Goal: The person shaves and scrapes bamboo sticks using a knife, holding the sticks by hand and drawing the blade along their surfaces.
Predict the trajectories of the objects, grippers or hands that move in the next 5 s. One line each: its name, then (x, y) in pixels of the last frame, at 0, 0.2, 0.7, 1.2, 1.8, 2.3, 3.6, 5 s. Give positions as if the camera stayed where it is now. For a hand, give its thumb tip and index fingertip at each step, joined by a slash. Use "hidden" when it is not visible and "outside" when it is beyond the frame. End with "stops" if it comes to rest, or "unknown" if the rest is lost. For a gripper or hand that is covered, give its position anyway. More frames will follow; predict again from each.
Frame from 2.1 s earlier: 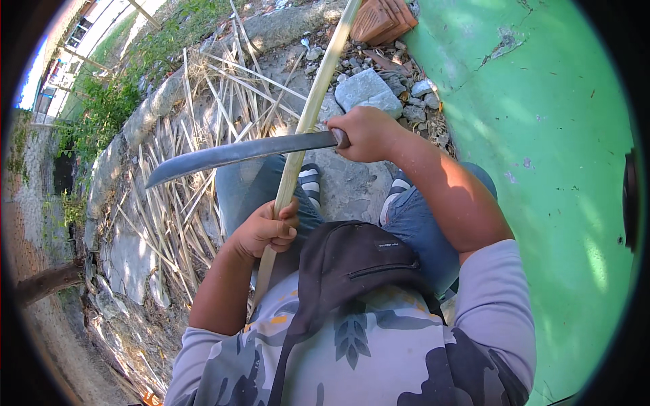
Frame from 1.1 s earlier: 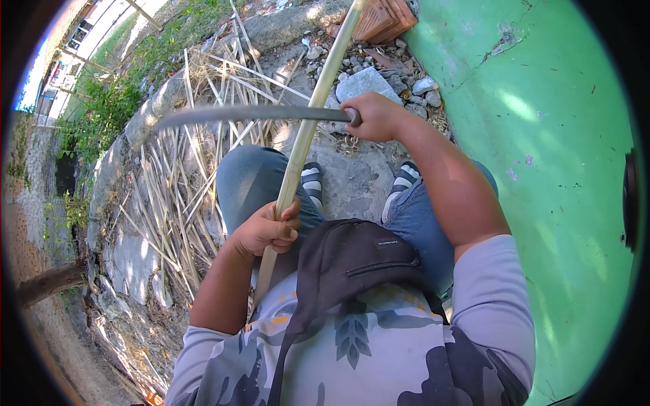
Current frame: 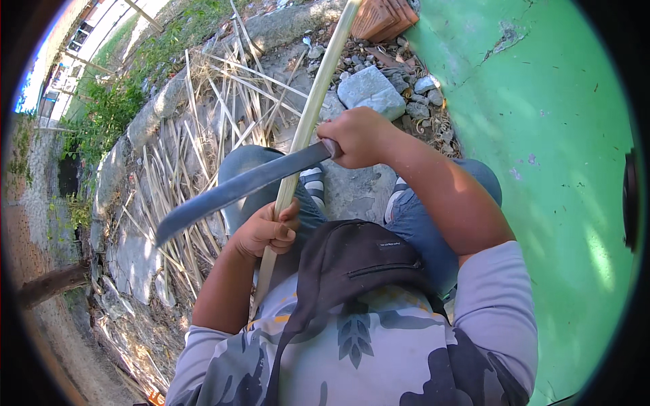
long machete knife with brown handle: (251, 181) (257, 158) (241, 168) (244, 149) (245, 160) (256, 139) (290, 10) (245, 102)
long pale bamboo strip: (301, 140) (302, 130) (300, 131) (306, 134) (302, 131) (306, 124) (320, 96) (291, 124)
left hand: (293, 235)/(281, 216) (289, 233)/(277, 213) (288, 237)/(277, 216) (295, 235)/(283, 213) (291, 235)/(281, 214) (295, 232)/(284, 213) (291, 236)/(280, 223) (277, 237)/(271, 231)
right hand: (341, 144)/(339, 137) (344, 147)/(341, 137) (337, 146)/(332, 135) (338, 148)/(331, 138) (340, 147)/(335, 137) (348, 133)/(345, 126) (353, 98)/(359, 89) (318, 126)/(336, 111)

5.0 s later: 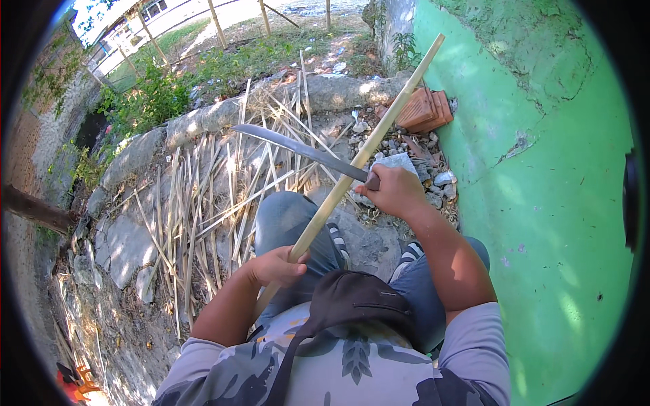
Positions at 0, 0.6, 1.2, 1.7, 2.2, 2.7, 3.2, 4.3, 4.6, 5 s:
long machete knife with brown handle: (310, 152) (306, 109) (365, 104) (417, 105) (392, 159) (398, 156) (400, 148) (316, 162) (291, 178) (307, 164)
long pale bamboo strip: (343, 183) (304, 155) (298, 144) (300, 144) (364, 175) (375, 181) (338, 195) (329, 189) (322, 190) (328, 190)
left hand: (304, 268)/(298, 263) (277, 250)/(270, 253) (274, 247)/(265, 253) (277, 245)/(268, 251) (320, 263)/(307, 263) (338, 270)/(327, 261) (329, 251)/(314, 249) (313, 238)/(299, 236) stops
right hand: (361, 191)/(377, 183) (363, 174)/(369, 168) (374, 168)/(378, 170) (402, 159)/(417, 131) (398, 162)/(378, 168) (383, 173)/(379, 173) (389, 174)/(387, 173) (373, 202)/(378, 194) (362, 210)/(364, 203) (365, 206)/(364, 199)

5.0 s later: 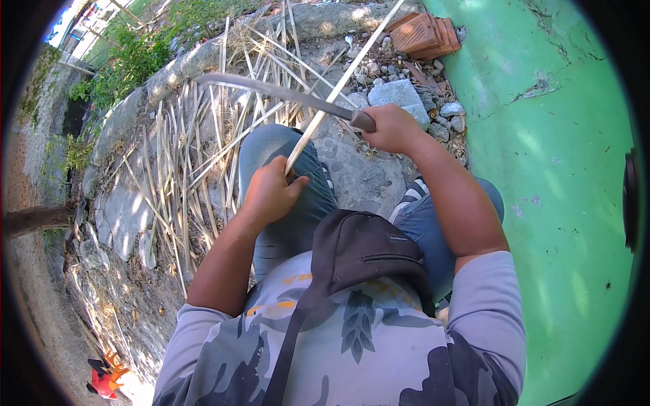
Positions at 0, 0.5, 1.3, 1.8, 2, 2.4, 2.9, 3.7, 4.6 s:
long machete knife with brown handle: (289, 94) (286, 103) (277, 128) (296, 89) (281, 101) (291, 90) (285, 128) (310, 82) (360, 22)
long pale bamboo strip: (317, 121) (320, 120) (322, 116) (320, 111) (320, 108) (322, 107) (333, 110) (341, 97) (321, 91)
left hand: (306, 180)/(286, 179) (301, 174)/(284, 180) (299, 171)/(280, 183) (295, 168)/(280, 181) (295, 170)/(280, 180) (294, 172)/(280, 182) (295, 175)/(279, 184) (294, 175)/(278, 184) (264, 217)/(253, 227)
right hand: (361, 137)/(361, 129) (363, 137)/(361, 130) (369, 136)/(368, 127) (373, 128)/(369, 120) (370, 132)/(366, 125) (377, 125)/(377, 118) (374, 131)/(374, 124) (397, 116)/(394, 109) (397, 99)/(401, 89)

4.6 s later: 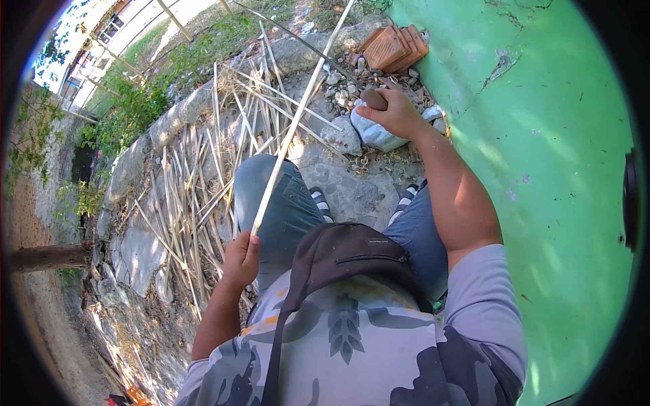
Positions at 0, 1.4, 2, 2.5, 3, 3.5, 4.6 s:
long machete knife with brown handle: (317, 52) (277, 139) (291, 131) (296, 113) (279, 160) (275, 135) (320, 45)
long pale bamboo strip: (297, 120) (320, 134) (321, 140) (329, 143) (308, 135) (313, 130) (344, 136)
left hand: (259, 237)/(252, 247) (266, 235)/(271, 250) (268, 231)/(273, 247) (270, 235)/(273, 249) (265, 231)/(273, 248) (265, 233)/(272, 249) (280, 240)/(283, 249)
right hand: (362, 113)/(367, 104) (352, 144)/(357, 133) (356, 142)/(360, 137) (359, 141)/(363, 133) (349, 154)/(351, 147) (351, 144)/(354, 135) (351, 121)/(362, 125)

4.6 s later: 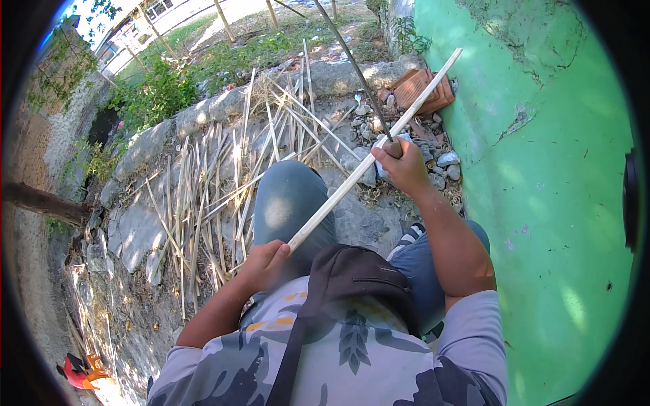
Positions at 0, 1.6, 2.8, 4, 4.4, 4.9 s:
long machete knife with brown handle: (361, 76) (334, 94) (335, 114) (314, 140) (310, 145) (308, 147)
long pale bamboo strip: (366, 163) (352, 174) (354, 179) (335, 176) (325, 176) (323, 177)
left hand: (286, 247)/(287, 257) (304, 246)/(292, 245) (341, 226)/(322, 227) (329, 220)/(312, 217) (322, 219)/(307, 215) (323, 217)/(306, 214)
right hand: (374, 151)/(384, 157) (368, 162)/(370, 162) (369, 166)/(376, 160) (367, 171)/(380, 167) (361, 173)/(372, 165) (362, 173)/(372, 164)

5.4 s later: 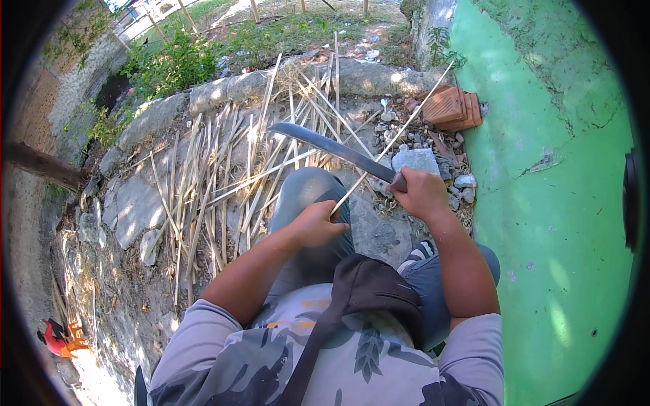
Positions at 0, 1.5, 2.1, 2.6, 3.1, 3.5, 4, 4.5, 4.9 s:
long machete knife with brown handle: (342, 151) (327, 166) (334, 165) (334, 166) (334, 167) (334, 167) (335, 168) (335, 166) (343, 172)
right hand: (391, 190)/(405, 182) (392, 194)/(393, 188) (397, 191)/(402, 188) (398, 190)/(403, 186) (398, 192)/(403, 187) (399, 193)/(402, 187) (400, 194)/(404, 186) (397, 193)/(402, 176) (399, 192)/(410, 180)

